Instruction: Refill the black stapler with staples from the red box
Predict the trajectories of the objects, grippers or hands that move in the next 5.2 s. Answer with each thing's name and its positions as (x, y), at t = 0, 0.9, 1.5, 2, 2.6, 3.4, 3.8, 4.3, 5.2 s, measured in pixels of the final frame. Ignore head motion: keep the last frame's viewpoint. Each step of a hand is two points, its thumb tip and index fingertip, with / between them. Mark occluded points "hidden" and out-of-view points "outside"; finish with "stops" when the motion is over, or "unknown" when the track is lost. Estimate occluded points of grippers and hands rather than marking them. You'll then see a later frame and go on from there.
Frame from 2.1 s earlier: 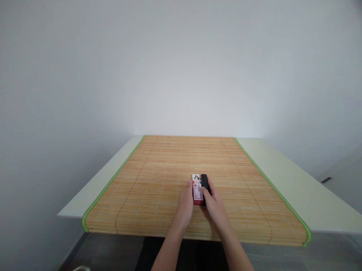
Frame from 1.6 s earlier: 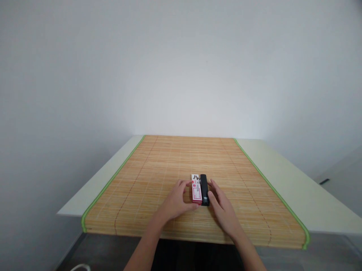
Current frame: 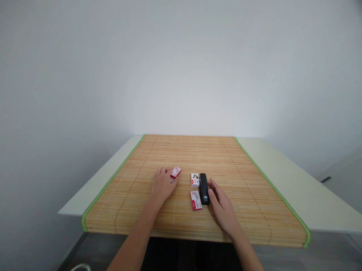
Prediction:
black stapler: (204, 189) (204, 189) (204, 187) (203, 187) (196, 184) (197, 184) (204, 184) stops
small white printed box: (195, 179) (195, 179) (193, 176) (186, 168) stops
left hand: (178, 177)/(175, 171) (169, 178)/(172, 170) (195, 180)/(197, 171) (188, 179)/(190, 172) (187, 191)/(186, 182) stops
right hand: (211, 192)/(211, 180) (205, 195)/(209, 180) (204, 196)/(208, 183) (206, 196)/(206, 186) (204, 188)/(197, 182) (208, 175)/(207, 171) (230, 185)/(226, 179) (224, 195)/(222, 184) (204, 211)/(201, 201)

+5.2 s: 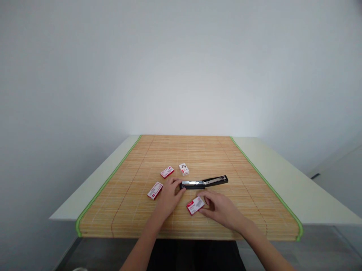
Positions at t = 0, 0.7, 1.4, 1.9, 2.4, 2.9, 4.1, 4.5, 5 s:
black stapler: (203, 184) (203, 184) (203, 184) (203, 184) (203, 184) (211, 183) stops
left hand: (184, 189)/(185, 182) (191, 211)/(190, 201) (189, 210)/(189, 200) (181, 209)/(180, 201) (183, 210)/(180, 198) (180, 189)/(184, 184) stops
right hand: (202, 210)/(199, 200) (206, 210)/(205, 209) (204, 210)/(202, 201) (208, 208)/(205, 200) (207, 208)/(205, 195) (190, 190)/(190, 190) (192, 176)/(191, 186) (192, 178)/(193, 189) (188, 177)/(187, 183)

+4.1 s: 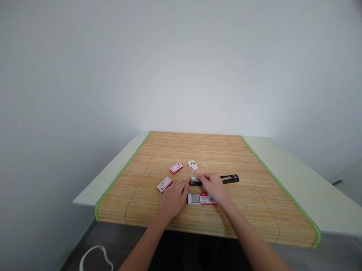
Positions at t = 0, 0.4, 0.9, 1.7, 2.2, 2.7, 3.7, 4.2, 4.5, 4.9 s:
black stapler: (219, 179) (219, 180) (219, 180) (212, 181) (212, 181) (212, 181) (212, 181) (213, 181) (207, 182) (202, 181)
left hand: (188, 185)/(192, 181) (188, 185)/(192, 181) (188, 185)/(192, 182) (188, 185)/(192, 181) (188, 185)/(192, 181) (191, 202)/(190, 190) (198, 206)/(195, 192) (195, 188)/(193, 182) (196, 189)/(194, 184) (196, 189)/(193, 186)
right hand: (201, 173)/(200, 184) (201, 175)/(201, 186) (197, 174)/(196, 180) (199, 195)/(199, 197) (193, 198)/(194, 200) (215, 206)/(211, 195) (212, 205)/(208, 189) (235, 183)/(230, 173) (218, 177)/(214, 169) (201, 185)/(197, 180)

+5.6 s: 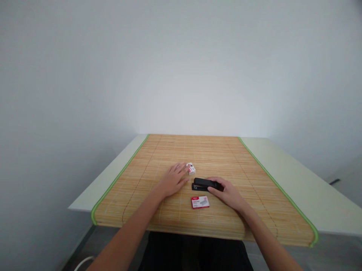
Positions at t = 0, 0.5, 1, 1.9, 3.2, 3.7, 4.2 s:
black stapler: (206, 184) (206, 184) (206, 184) (206, 184) (190, 184) (164, 178) (161, 178)
red and white staple box: (200, 202) (200, 202) (200, 202) (194, 198) (155, 175) stops
red and white staple box: (173, 168) (172, 166) (163, 168) (145, 171) stops
small white printed box: (191, 168) (185, 166) (155, 162) stops
left hand: (188, 178)/(191, 166) (185, 174)/(190, 166) (159, 166)/(159, 161) (188, 203)/(193, 199) (148, 176)/(147, 170) (146, 175)/(148, 170) (145, 175)/(146, 170)
right hand: (211, 188)/(208, 180) (211, 188)/(208, 180) (211, 189)/(208, 180) (211, 188)/(208, 180) (194, 201)/(193, 167) (161, 193)/(166, 169) (158, 197)/(168, 166)

